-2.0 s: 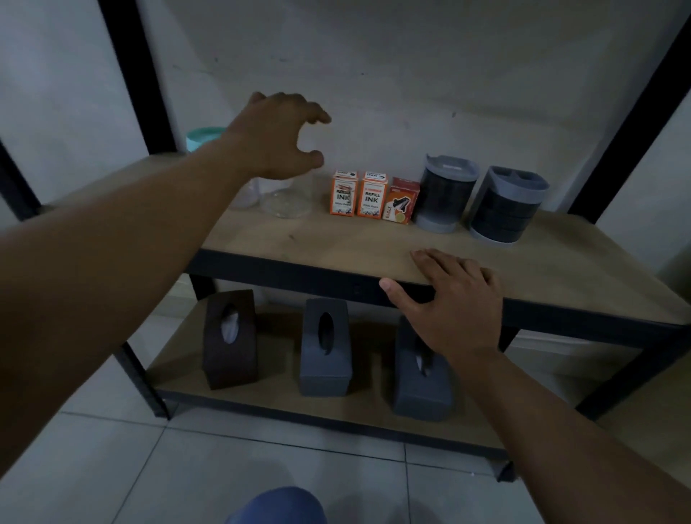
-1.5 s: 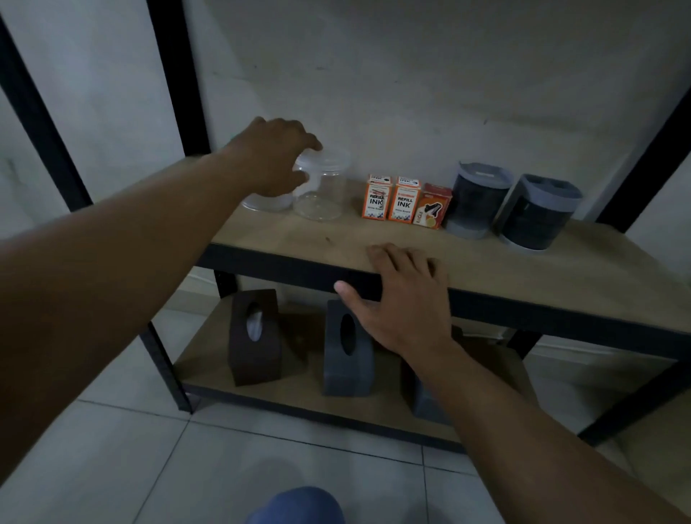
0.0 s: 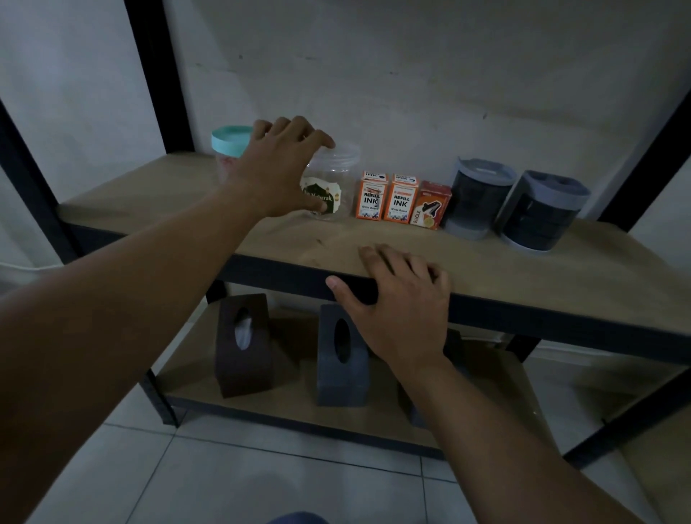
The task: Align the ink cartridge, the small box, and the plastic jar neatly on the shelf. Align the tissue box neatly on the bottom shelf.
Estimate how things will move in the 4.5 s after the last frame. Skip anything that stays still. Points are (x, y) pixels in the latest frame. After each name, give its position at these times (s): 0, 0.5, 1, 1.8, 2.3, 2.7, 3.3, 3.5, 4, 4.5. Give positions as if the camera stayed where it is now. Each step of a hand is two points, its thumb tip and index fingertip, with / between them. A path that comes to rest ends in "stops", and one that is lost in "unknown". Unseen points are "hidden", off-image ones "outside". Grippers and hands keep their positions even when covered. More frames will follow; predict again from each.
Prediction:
plastic jar with teal lid: (236, 160) (236, 160) (236, 168) (261, 170) (270, 171) (277, 172) (277, 171) (286, 175) stops
left hand: (323, 205)/(325, 141) (326, 204)/(326, 132) (235, 182)/(247, 137) (262, 193)/(260, 128) (263, 197)/(260, 131) (277, 202)/(261, 140) (279, 208)/(219, 128) (246, 209)/(218, 185) (215, 284)/(205, 246) (213, 416)/(200, 357)
right hand: (336, 276)/(368, 252) (336, 276)/(368, 253) (337, 275)/(368, 252) (336, 276)/(369, 251) (337, 276)/(370, 252) (337, 275)/(369, 249) (337, 275)/(370, 250) (337, 276)/(370, 251) (289, 302)/(299, 266) (251, 372)/(261, 351)

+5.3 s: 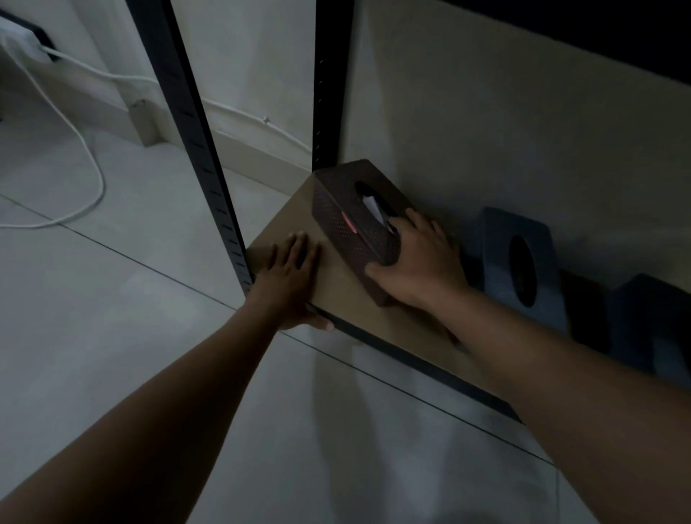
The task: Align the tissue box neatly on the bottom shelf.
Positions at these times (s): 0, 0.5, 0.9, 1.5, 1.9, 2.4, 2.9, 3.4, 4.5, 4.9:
brown tissue box: (365, 225) (368, 220) (375, 216) stops
blue-grey tissue box: (523, 276) (523, 276) (523, 276) (523, 276) (523, 276) (513, 289) (532, 294) (521, 291) (525, 275) (524, 274)
left hand: (335, 328)/(316, 239) (336, 325)/(316, 237) (333, 326)/(317, 239) (333, 327)/(317, 239) (338, 327)/(323, 245) (443, 379)/(438, 308) (443, 378)/(437, 299) stops
right hand: (365, 263)/(393, 212) (392, 263)/(420, 202) (397, 256)/(421, 203) (398, 250)/(422, 198) (390, 251)/(425, 198) (512, 302)/(523, 263) (488, 316)/(522, 296) (558, 327)/(534, 280) (520, 300)/(568, 272) (517, 299)/(568, 273)

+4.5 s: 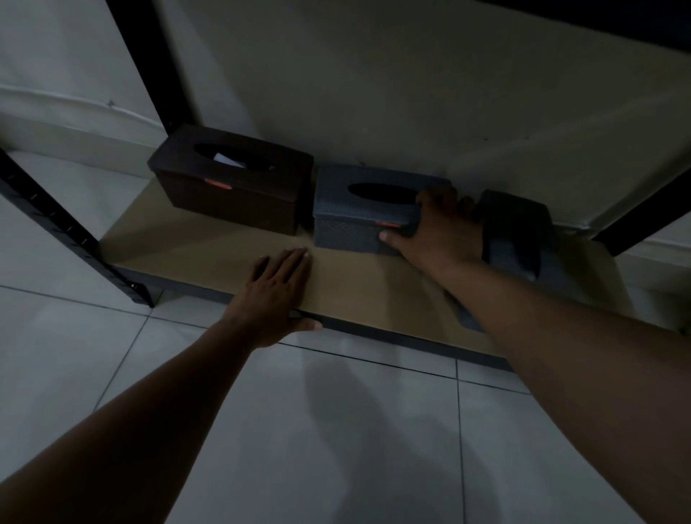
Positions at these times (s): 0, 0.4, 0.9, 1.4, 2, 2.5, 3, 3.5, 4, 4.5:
grey tissue box with tissue: (515, 251) (515, 251) (502, 263) (497, 263) (493, 255) (493, 256) (506, 244) (509, 239) (527, 243) (527, 236)
left hand: (324, 321)/(307, 248) (324, 321)/(308, 247) (366, 341)/(365, 274) (418, 346)/(410, 281) (413, 346)/(413, 283) (411, 344)/(413, 281) (413, 344)/(414, 281) (413, 346)/(412, 281) (381, 338)/(383, 272) (369, 335)/(363, 265)
right hand: (379, 233)/(421, 199) (375, 233)/(419, 200) (495, 243)/(492, 217) (554, 334)/(530, 268) (533, 296)/(548, 241) (532, 289)/(543, 249) (517, 267)/(552, 235) (514, 260)/(558, 233) (447, 249)/(482, 198) (391, 229)/(390, 191)

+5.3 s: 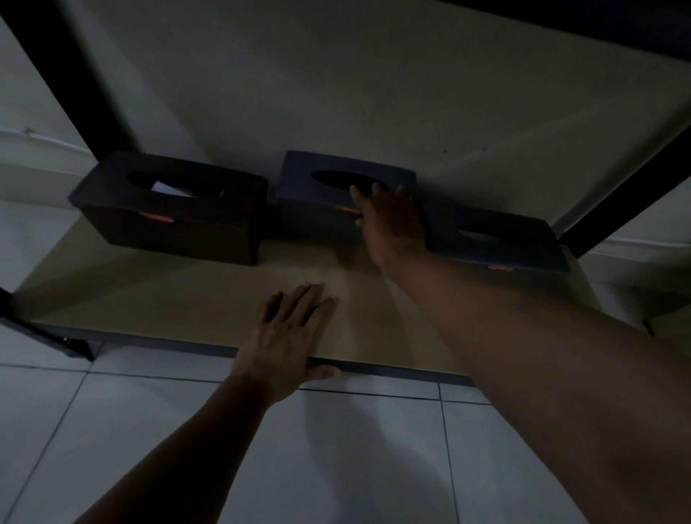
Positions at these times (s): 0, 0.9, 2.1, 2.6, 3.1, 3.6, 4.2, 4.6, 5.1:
brown tissue box: (171, 207) (171, 207) (171, 207) (171, 207) (174, 206) (180, 201) (181, 198) (195, 191) (200, 181)
grey tissue box with tissue: (499, 244) (493, 252) (480, 220) stops
left hand: (341, 366)/(331, 292) (347, 373)/(334, 293) (367, 376)/(350, 290) (345, 358)/(329, 300) (220, 256)/(188, 199) (221, 233)/(194, 187) (225, 229)/(201, 180) (235, 220)/(212, 172) (241, 209)/(220, 161)
right hand: (365, 212)/(356, 183) (475, 280)/(490, 232) (456, 240)/(478, 196) (351, 311)/(363, 280) (291, 356)/(323, 291) (288, 355)/(321, 300) (281, 354)/(325, 298) stops

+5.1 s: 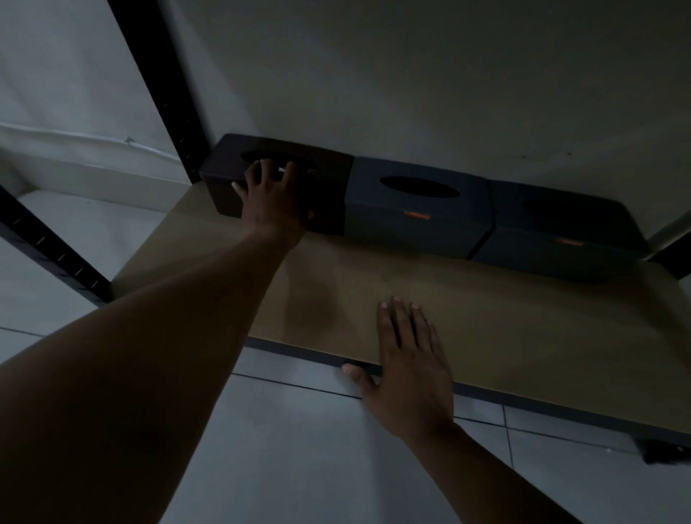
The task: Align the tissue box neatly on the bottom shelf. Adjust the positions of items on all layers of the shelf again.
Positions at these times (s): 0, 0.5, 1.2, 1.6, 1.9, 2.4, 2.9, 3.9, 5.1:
brown tissue box: (278, 184) (273, 170) stops
left hand: (309, 213)/(293, 166) (313, 253)/(293, 204) outside/(604, 77) unknown
right hand: (346, 358)/(388, 306) (354, 363)/(386, 302) outside unknown

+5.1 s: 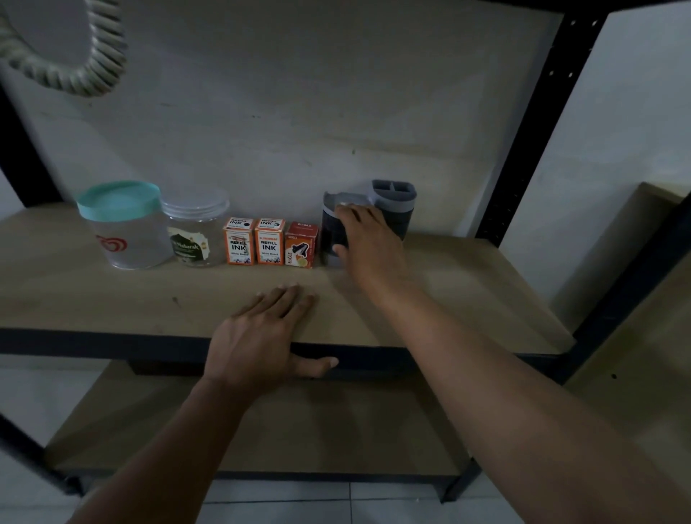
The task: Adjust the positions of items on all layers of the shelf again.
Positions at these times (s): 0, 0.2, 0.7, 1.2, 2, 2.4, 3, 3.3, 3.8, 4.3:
grey cylindrical desk holder: (344, 229) (345, 222) (346, 209) stops
small red-orange box: (301, 245) (301, 245) (301, 245) (301, 245) (301, 245) (301, 245) (302, 246) (306, 236) (314, 227) (314, 223)
left hand: (335, 357)/(304, 296) (335, 359)/(305, 294) (337, 357)/(303, 300) (336, 357)/(302, 304) (338, 361)/(309, 291) (321, 300)/(311, 285) (301, 256)/(296, 220) (306, 241)/(296, 213) (306, 219)/(302, 206) (311, 212)/(303, 198)
right hand: (335, 246)/(338, 206) (338, 237)/(340, 197) (341, 224)/(342, 192) (341, 222)/(342, 190) (346, 278)/(354, 265) (342, 297)/(352, 311) (305, 346)/(341, 305) stops

